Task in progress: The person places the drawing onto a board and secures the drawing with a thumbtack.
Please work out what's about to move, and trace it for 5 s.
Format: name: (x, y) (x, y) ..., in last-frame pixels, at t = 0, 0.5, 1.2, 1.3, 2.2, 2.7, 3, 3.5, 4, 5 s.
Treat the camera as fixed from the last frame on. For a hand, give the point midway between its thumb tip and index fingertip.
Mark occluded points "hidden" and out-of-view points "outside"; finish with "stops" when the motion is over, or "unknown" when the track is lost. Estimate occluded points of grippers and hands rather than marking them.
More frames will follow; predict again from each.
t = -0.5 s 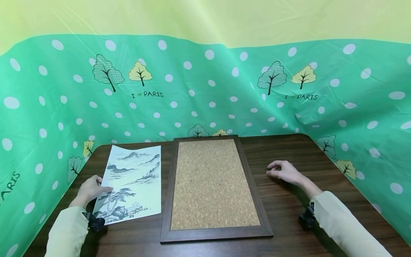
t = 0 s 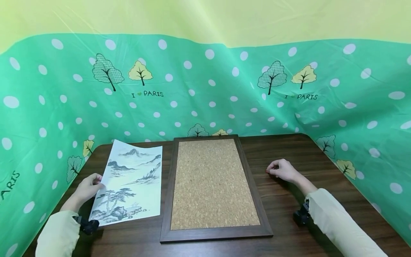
ink landscape drawing on white paper: (130, 183) (153, 175) (187, 164) (198, 169) (210, 183) stops
red thumbtack: (268, 171) (267, 174) (264, 171) (264, 171) (259, 170) (241, 165) (226, 157) (212, 151) stops
right hand: (275, 172) (275, 174) (272, 171) (271, 172) (266, 172) (247, 164) (231, 156) (219, 150) stops

